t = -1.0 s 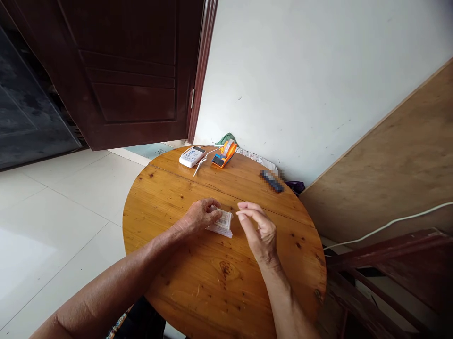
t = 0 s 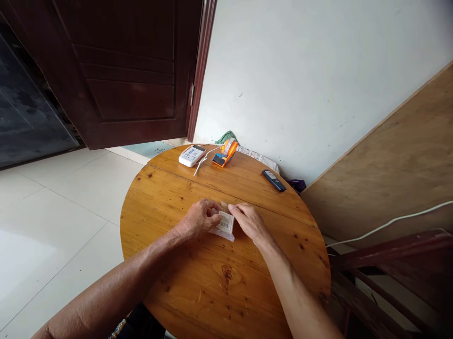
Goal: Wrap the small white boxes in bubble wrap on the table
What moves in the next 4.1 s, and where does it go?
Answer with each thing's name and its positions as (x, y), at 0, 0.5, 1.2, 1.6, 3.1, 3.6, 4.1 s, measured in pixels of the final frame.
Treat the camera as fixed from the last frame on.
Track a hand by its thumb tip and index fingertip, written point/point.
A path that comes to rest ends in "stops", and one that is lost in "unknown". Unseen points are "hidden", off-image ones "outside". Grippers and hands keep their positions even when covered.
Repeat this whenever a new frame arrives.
pink bubble wrap sheet: (224, 226) (221, 226) (223, 227) (222, 228) (221, 227) (223, 241) (216, 232)
left hand: (217, 218)/(219, 213) (217, 217)/(219, 214) (219, 217)/(218, 210) (218, 217)/(219, 208) (217, 212)/(217, 209) (234, 222)/(224, 230) (221, 200)/(212, 212)
right hand: (229, 203)/(229, 214) (228, 207)/(228, 210) (235, 217)/(227, 221) (232, 221)/(225, 227) (230, 208)/(228, 212) (253, 194)/(251, 194) (224, 216)/(232, 221)

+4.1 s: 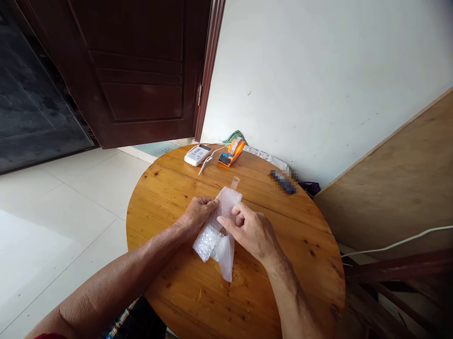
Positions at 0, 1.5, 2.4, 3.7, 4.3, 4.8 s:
pink bubble wrap sheet: (219, 232) (233, 214) (223, 233) (223, 237) (219, 238) (229, 228)
small white box: hidden (227, 224) (223, 224) (283, 221) (294, 237) (294, 237)
left hand: (226, 199)/(216, 212) (212, 224)/(226, 210) (204, 326)/(206, 324) (228, 280)/(233, 275) (225, 282)/(231, 277) (227, 242)/(228, 217)
right hand: (228, 215)/(236, 221) (257, 217)/(252, 217) (259, 214)/(251, 217) (281, 224)/(278, 209) (235, 227)/(232, 211) (238, 216)/(238, 204)

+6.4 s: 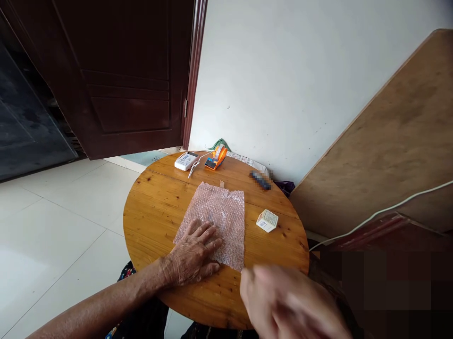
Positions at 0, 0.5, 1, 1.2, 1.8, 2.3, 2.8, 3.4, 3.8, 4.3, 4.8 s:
pink bubble wrap sheet: (214, 224) (214, 224) (214, 224) (214, 224) (214, 224) (214, 224) (216, 223) (221, 208) (218, 205) (220, 208) (220, 209)
small white box: (267, 221) (267, 221) (267, 221) (265, 220) (226, 212) (216, 217) (216, 217) (217, 217) stops
left hand: (220, 268)/(223, 241) (220, 269)/(221, 241) (220, 271)/(222, 243) (207, 249)/(212, 233) (197, 236)/(200, 224) (196, 236)/(200, 225) (191, 248)/(203, 238) (206, 210)/(207, 213) (214, 215)/(212, 215) (213, 215)/(207, 215) (212, 215)/(212, 211)

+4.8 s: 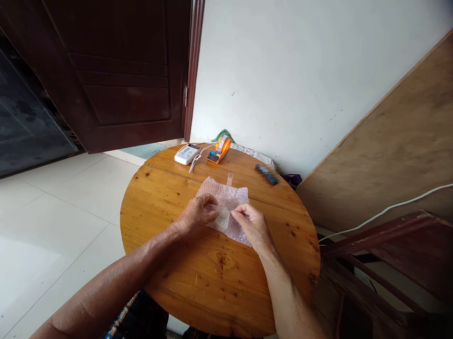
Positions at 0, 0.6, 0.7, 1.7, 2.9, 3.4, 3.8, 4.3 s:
pink bubble wrap sheet: (224, 207) (223, 200) (224, 201) (230, 203) (235, 212) (233, 208) (231, 206) (222, 199)
left hand: (215, 213)/(215, 209) (215, 211)/(216, 206) (212, 209)/(213, 205) (215, 207)/(209, 210) (221, 220)/(224, 217) (220, 220)/(224, 218) (221, 219)/(223, 219) (223, 218)/(228, 208)
right hand: (232, 210)/(234, 216) (219, 220)/(216, 218) (218, 221)/(214, 216) (212, 220)/(213, 215) (246, 218)/(258, 210) (238, 217)/(248, 211) (241, 214)/(245, 225) (226, 205)/(226, 212)

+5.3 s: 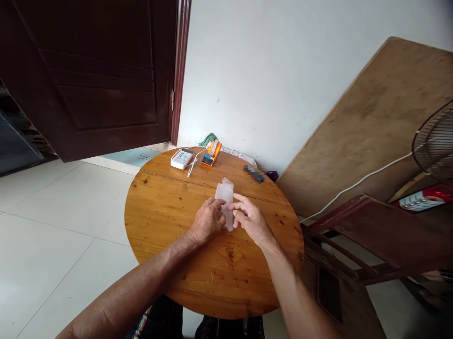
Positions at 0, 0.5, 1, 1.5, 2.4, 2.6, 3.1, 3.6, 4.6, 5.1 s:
pink bubble wrap sheet: (225, 201) (226, 201) (225, 199) (229, 209) (225, 218) stops
left hand: (220, 215)/(225, 203) (221, 216)/(230, 211) (220, 217)/(230, 211) (218, 215)/(220, 204) (224, 211)/(222, 213) (226, 215)/(224, 205) (228, 217)/(217, 194) (228, 208)/(218, 196) (227, 218)/(224, 209) (225, 216)/(221, 205)
right hand: (235, 211)/(231, 195) (241, 203)/(239, 196) (222, 197)/(223, 196) (230, 208)/(224, 206) (227, 218)/(223, 215) (227, 211)/(227, 220) (227, 208)/(226, 213) (227, 205)/(223, 208) (228, 200)/(229, 210) (228, 201)/(227, 209)

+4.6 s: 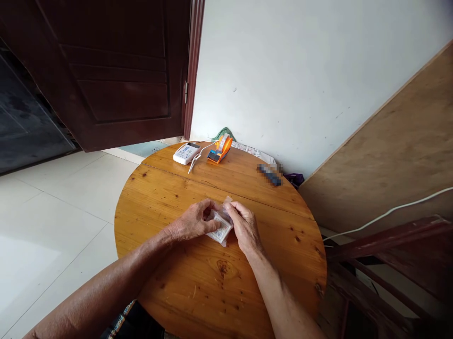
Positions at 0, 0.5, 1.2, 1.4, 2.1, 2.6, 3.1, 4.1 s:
pink bubble wrap sheet: (221, 224) (219, 223) (218, 222) (218, 222) (218, 224) (216, 223) (217, 223) (213, 220)
left hand: (221, 225)/(221, 213) (220, 221)/(218, 208) (214, 215)/(217, 201) (215, 214)/(218, 203) (215, 210)/(217, 202) (211, 211)/(217, 201) (214, 214)/(215, 201) (129, 272)/(133, 266)
right hand: (226, 203)/(227, 215) (225, 205)/(224, 214) (224, 205)/(221, 211) (223, 205)/(221, 209) (223, 209)/(216, 211) (224, 214)/(217, 215) (227, 217)/(219, 214) (225, 217)/(216, 214)

